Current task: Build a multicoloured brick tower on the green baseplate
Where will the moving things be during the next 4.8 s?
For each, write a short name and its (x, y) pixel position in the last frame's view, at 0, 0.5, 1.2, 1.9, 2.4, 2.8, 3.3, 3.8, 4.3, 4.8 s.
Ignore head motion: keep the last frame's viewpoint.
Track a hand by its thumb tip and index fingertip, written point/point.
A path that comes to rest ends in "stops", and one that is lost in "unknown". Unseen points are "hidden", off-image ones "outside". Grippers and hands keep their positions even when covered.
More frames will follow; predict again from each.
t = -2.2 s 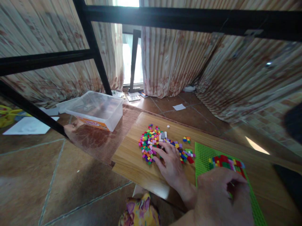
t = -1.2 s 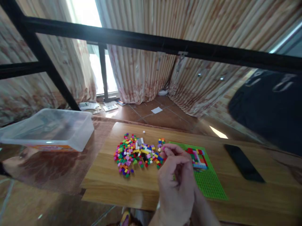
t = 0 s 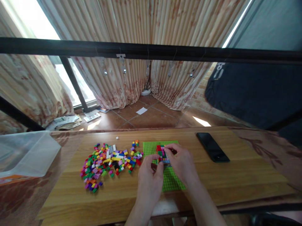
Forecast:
right hand: (166, 148)/(163, 150) (167, 148)/(165, 148) (165, 149)/(166, 149) (169, 143)/(171, 143) unknown

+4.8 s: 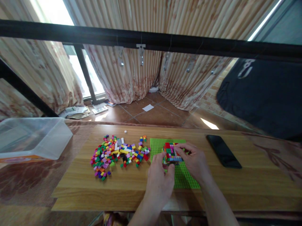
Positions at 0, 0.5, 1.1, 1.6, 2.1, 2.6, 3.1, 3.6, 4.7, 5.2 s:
left hand: (170, 165)/(169, 155) (170, 166)/(169, 155) (171, 167)/(169, 155) (172, 167)/(169, 155) (171, 168)/(168, 156) (166, 158)/(167, 155) unknown
right hand: (175, 147)/(173, 148) (174, 149)/(172, 149) (176, 149)/(174, 147) (175, 149)/(175, 145) (175, 149)/(175, 145) (182, 141)/(183, 141) unknown

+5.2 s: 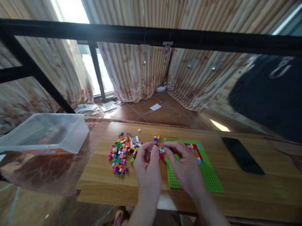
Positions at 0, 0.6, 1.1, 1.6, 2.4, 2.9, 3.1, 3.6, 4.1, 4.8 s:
small teal-green brick: hidden (190, 153) (214, 146) (195, 149) (193, 147) (194, 147) (194, 147) (193, 148) hidden hidden
left hand: (157, 147)/(157, 147) (193, 153)/(190, 157) (192, 148)/(187, 152) (187, 149)/(184, 154) (187, 151)/(184, 154) (187, 152)/(184, 156) (188, 152)/(185, 155) (188, 154)/(185, 157) (189, 153)/(186, 156) (190, 153)/(188, 154)
right hand: (166, 149)/(162, 148) (190, 155)/(187, 154) (214, 148)/(211, 146) (198, 150)/(194, 147) (197, 149)/(192, 147) (196, 148)/(193, 149) (196, 148)/(192, 149) (196, 149)/(190, 149) (198, 150)/(192, 149) (199, 152)/(196, 153)

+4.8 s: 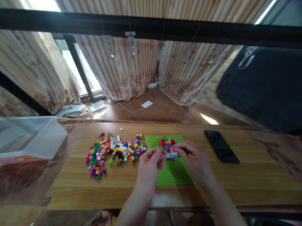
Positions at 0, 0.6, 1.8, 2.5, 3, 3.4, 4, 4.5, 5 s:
left hand: (164, 150)/(163, 152) (164, 152)/(162, 149) (167, 155)/(164, 146) (167, 158)/(166, 150) (122, 145)/(124, 141) (121, 145)/(122, 142) (119, 145)/(118, 142) (120, 146)/(119, 143) (122, 146)/(122, 143)
right hand: (175, 149)/(173, 150) (172, 149)/(169, 150) (178, 142)/(174, 141) (175, 142)/(175, 141) (144, 159)/(139, 155) (142, 158)/(138, 153) (149, 153)/(145, 147) (147, 153)/(143, 154) (142, 152)/(141, 148)

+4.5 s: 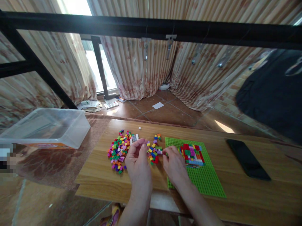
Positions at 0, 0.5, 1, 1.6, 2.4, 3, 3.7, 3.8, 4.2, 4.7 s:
lime green brick: hidden hidden (169, 149) (186, 151) (210, 144) (201, 148) (197, 148) stops
lilac brick: hidden hidden (162, 149) (180, 151) (172, 149) (172, 150) (172, 150) (172, 151) (174, 152) (176, 152)
small white brick: hidden hidden (166, 148) (184, 152) (177, 149) (176, 150) (176, 151) (176, 151) (178, 152) (180, 152)
left hand: (146, 144)/(144, 140) (148, 145)/(146, 141) (170, 150)/(169, 150) (188, 154)/(187, 156) (182, 151)/(176, 151) (181, 151)/(176, 151) (181, 152)/(176, 152) (180, 151)/(177, 153) (182, 153)/(178, 154) (185, 154)/(181, 154)
right hand: (166, 154)/(161, 155) (161, 153)/(159, 148) (169, 155)/(168, 146) (188, 153)/(182, 152) (212, 147)/(209, 142) (205, 150)/(199, 149) (199, 149)/(197, 152) (199, 149)/(196, 152) (198, 149)/(195, 152) (208, 148)/(204, 147)

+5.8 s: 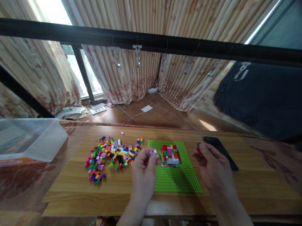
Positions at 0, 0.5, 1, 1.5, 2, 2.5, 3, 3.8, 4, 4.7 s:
dark green brick: (198, 144) (179, 151) (180, 151) (178, 151) hidden hidden hidden (175, 150) hidden hidden
left hand: (157, 153)/(157, 153) (155, 153)/(154, 153) (155, 153)/(153, 153) (155, 153)/(153, 152) (153, 153)/(152, 153) (153, 153)/(152, 153) (154, 154)/(153, 154) (159, 154)/(157, 154) (161, 154)/(158, 153) (164, 155)/(161, 155)
right hand: (198, 145)/(198, 146) (178, 153)/(177, 150) (181, 151)/(176, 149) (179, 152)/(177, 152) (175, 152)/(174, 152) (173, 154)/(176, 152) (172, 151)/(175, 143) (188, 145)/(187, 143) (164, 160)/(164, 155) (166, 157)/(163, 156)

